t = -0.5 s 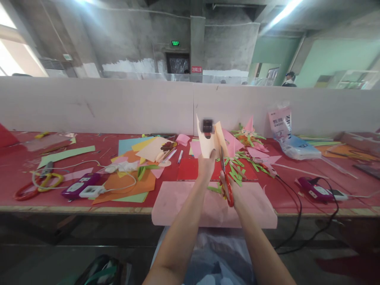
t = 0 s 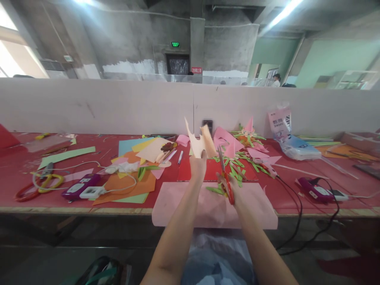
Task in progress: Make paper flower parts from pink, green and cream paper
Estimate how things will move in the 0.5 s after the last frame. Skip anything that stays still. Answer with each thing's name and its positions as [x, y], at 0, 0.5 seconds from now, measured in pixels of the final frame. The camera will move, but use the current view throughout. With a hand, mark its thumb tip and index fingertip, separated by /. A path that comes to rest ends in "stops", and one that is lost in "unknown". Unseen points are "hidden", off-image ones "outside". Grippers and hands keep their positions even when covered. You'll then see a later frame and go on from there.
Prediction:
cream paper sheet: [200, 142] [211, 155]
scissors with red and yellow handles: [226, 177] [239, 165]
left hand: [206, 151]/[202, 148] [212, 158]/[208, 154]
right hand: [217, 172]/[221, 181] [225, 163]/[230, 165]

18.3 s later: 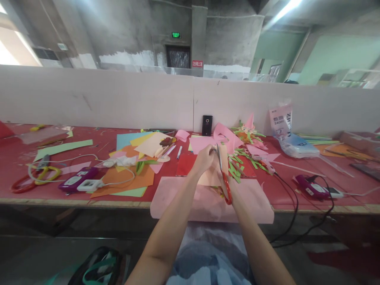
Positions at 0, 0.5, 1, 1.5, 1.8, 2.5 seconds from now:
cream paper sheet: [211, 171] [211, 171] [206, 171] [198, 168] [203, 168] [215, 156]
scissors with red and yellow handles: hidden hidden hidden [228, 176] [238, 179] [238, 179]
left hand: [213, 152]/[214, 155] [214, 153]/[214, 156] [207, 153]/[206, 155] [193, 151]/[193, 154] [196, 151]/[198, 154] [200, 162]/[196, 159]

